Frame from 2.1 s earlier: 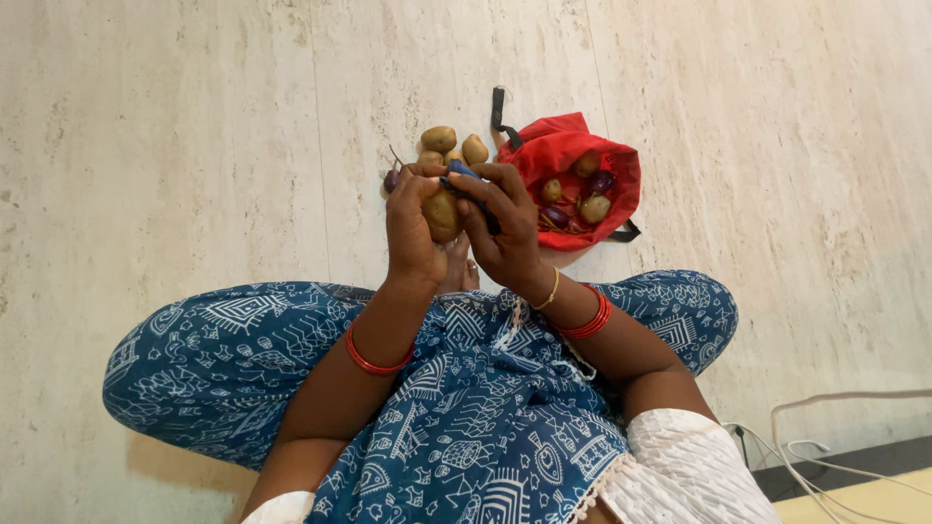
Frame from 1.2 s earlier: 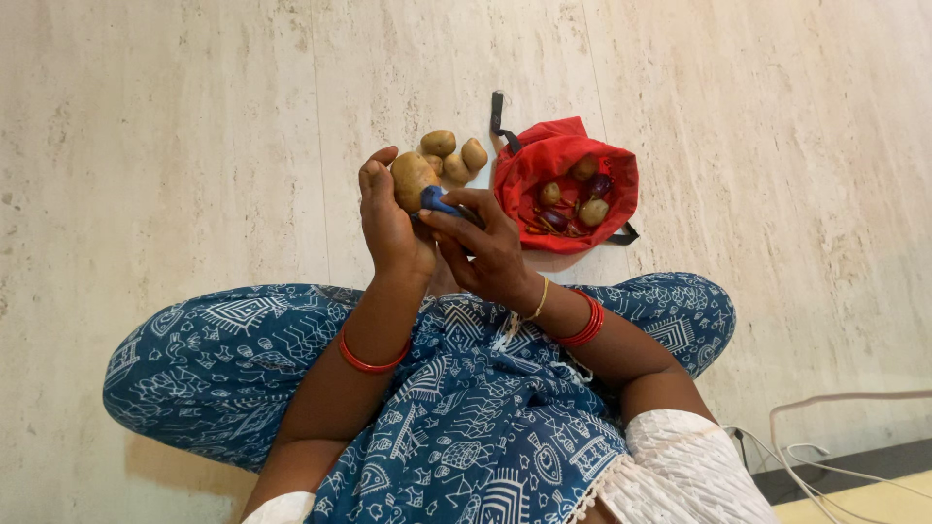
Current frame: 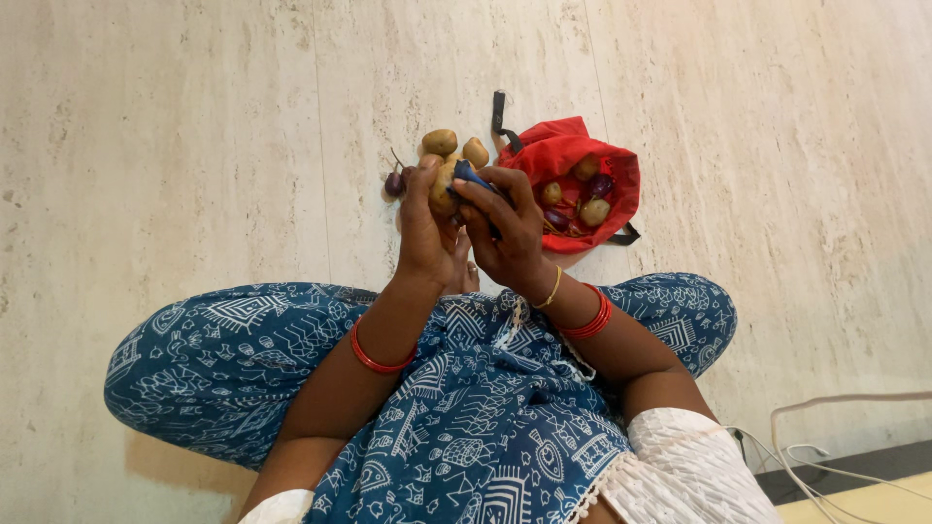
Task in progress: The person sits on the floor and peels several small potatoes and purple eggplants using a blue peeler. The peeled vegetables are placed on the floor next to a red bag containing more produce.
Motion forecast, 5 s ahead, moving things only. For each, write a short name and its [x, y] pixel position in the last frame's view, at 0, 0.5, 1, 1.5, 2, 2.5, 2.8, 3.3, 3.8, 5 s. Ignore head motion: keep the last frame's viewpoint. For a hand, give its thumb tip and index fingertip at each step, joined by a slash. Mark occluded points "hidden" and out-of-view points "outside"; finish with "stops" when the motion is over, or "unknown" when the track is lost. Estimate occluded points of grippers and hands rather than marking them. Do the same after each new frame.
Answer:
large yellow-brown potato: [446, 188] [451, 190] [425, 180] [428, 178] [426, 175] [428, 176] [424, 174] [458, 201] [429, 174] [457, 180]
blue cloth-like peeler: [472, 179] [482, 171] [468, 180] [466, 189] [454, 206] [457, 208] [449, 217] [490, 181] [452, 200] [486, 176]
left hand: [424, 164]/[444, 156] [423, 164]/[445, 162] [381, 160]/[425, 148] [394, 164]/[424, 144] [394, 157]/[426, 140] [401, 161]/[419, 147] [395, 158]/[418, 146] [451, 185]/[450, 160] [421, 168]/[415, 151] [460, 212]/[454, 140]
right hand: [464, 205]/[461, 184] [485, 182]/[476, 158] [460, 203]/[459, 177] [451, 209]/[452, 184] [438, 220]/[448, 187] [443, 218]/[448, 200] [434, 229]/[438, 210] [476, 185]/[476, 167] [436, 227]/[434, 209] [485, 176]/[476, 164]

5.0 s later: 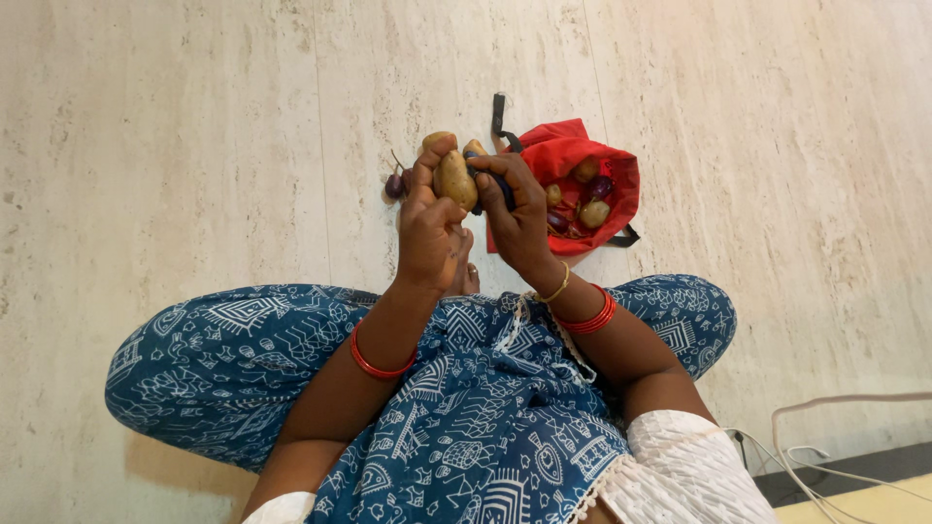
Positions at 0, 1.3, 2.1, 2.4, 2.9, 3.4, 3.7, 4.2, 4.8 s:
blue cloth-like peeler: [484, 176] [471, 186] hidden hidden hidden [530, 185] [498, 197] [484, 199] [469, 184]
small purple eggplant: [556, 221] [556, 221] [556, 221] [543, 213] [522, 200] [501, 187] [463, 185] [458, 196] [439, 175]
left hand: [457, 212]/[451, 140] outside [412, 216]/[422, 205] [418, 174]/[425, 168] [430, 173]/[437, 166] [484, 190]/[472, 154] [468, 174]/[472, 158] [450, 173]/[462, 168] [423, 165]/[435, 149]
right hand: [482, 176]/[473, 164] [455, 203]/[464, 170] [531, 162]/[530, 161] [555, 187]/[564, 182] [540, 213]/[547, 201] [502, 216]/[494, 175] [478, 207]/[480, 164] [469, 205]/[481, 178] [469, 201]/[453, 184]

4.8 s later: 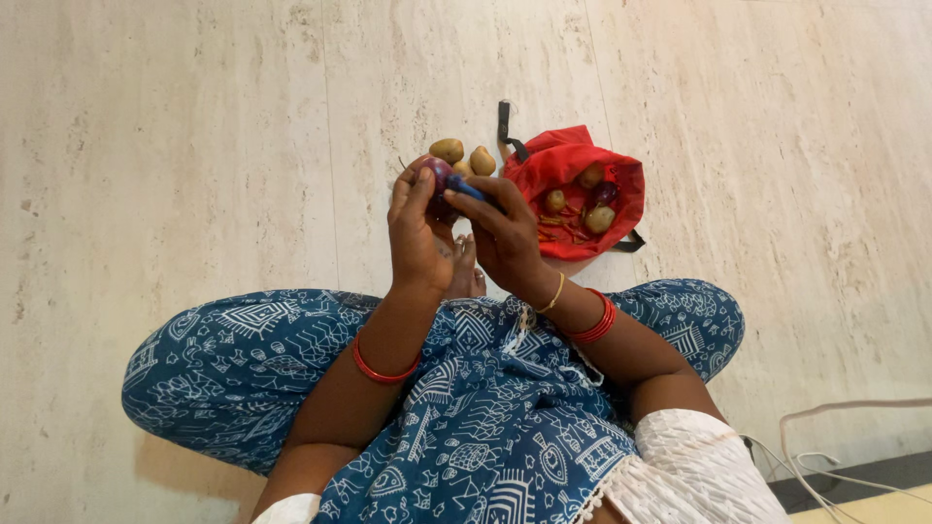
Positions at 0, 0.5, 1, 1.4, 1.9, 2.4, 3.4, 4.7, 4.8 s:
blue cloth-like peeler: [467, 191] [479, 180] [446, 205] [473, 189] [491, 179] [449, 204] [515, 170] [554, 130] [547, 119]
small purple eggplant: [438, 182] [456, 199] [430, 180] [458, 175] [472, 200] [430, 178] [496, 183] [540, 148] [535, 139]
left hand: [423, 172]/[434, 157] [440, 180]/[452, 170] [409, 168]/[418, 157] [436, 171]/[454, 149] [450, 180]/[474, 157] [423, 171]/[421, 147] [468, 192]/[480, 153] outside [571, 473]/[672, 473]
right hand: [468, 207]/[451, 191] [472, 202]/[477, 172] [454, 226]/[446, 206] [482, 205]/[475, 190] [498, 189]/[492, 167] [452, 226]/[450, 207] [481, 198]/[505, 149] [521, 142]/[538, 109] [515, 134]/[531, 99]

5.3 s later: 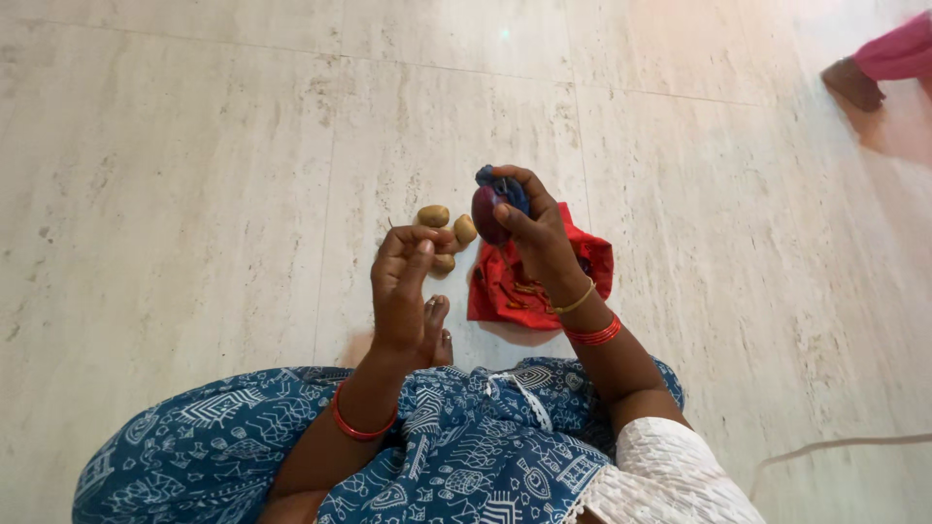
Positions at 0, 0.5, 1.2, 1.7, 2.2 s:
blue cloth-like peeler: [505, 188] [500, 222] [504, 210] [462, 258] [502, 217]
small purple eggplant: [489, 214] [490, 243] [475, 209] [449, 215] [487, 243]
left hand: [427, 243]/[436, 238] [495, 265]/[480, 224] [482, 217]/[476, 192] [450, 209]/[447, 203] [493, 244]/[494, 230]
right hand: [497, 207]/[495, 171] [512, 213]/[478, 204] [498, 221]/[506, 198] [452, 261]/[447, 245] [499, 218]/[497, 208]

